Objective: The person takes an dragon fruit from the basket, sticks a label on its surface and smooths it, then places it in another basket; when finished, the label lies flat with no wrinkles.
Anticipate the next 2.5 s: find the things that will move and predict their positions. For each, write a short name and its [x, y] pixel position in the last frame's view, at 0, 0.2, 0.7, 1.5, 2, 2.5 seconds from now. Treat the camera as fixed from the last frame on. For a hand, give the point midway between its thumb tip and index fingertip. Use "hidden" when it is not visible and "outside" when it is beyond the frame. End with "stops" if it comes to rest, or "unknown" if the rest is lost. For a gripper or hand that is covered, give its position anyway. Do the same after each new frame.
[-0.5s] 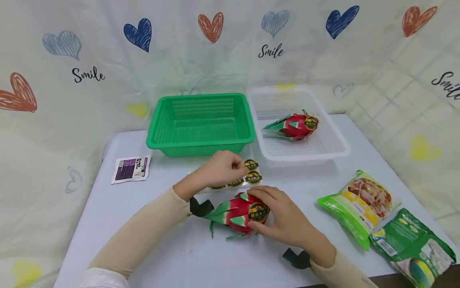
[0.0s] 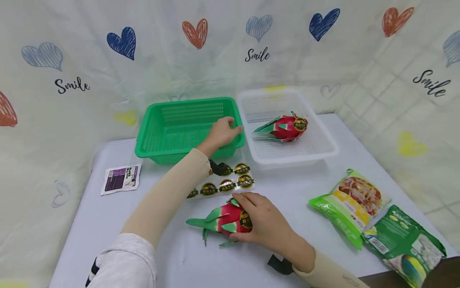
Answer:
red dragon fruit with label: [229, 219] [229, 221] [253, 209] [299, 144] [295, 137] [285, 146]
right hand: [237, 218] [238, 220] [261, 206] [311, 138] [307, 130] [294, 140]

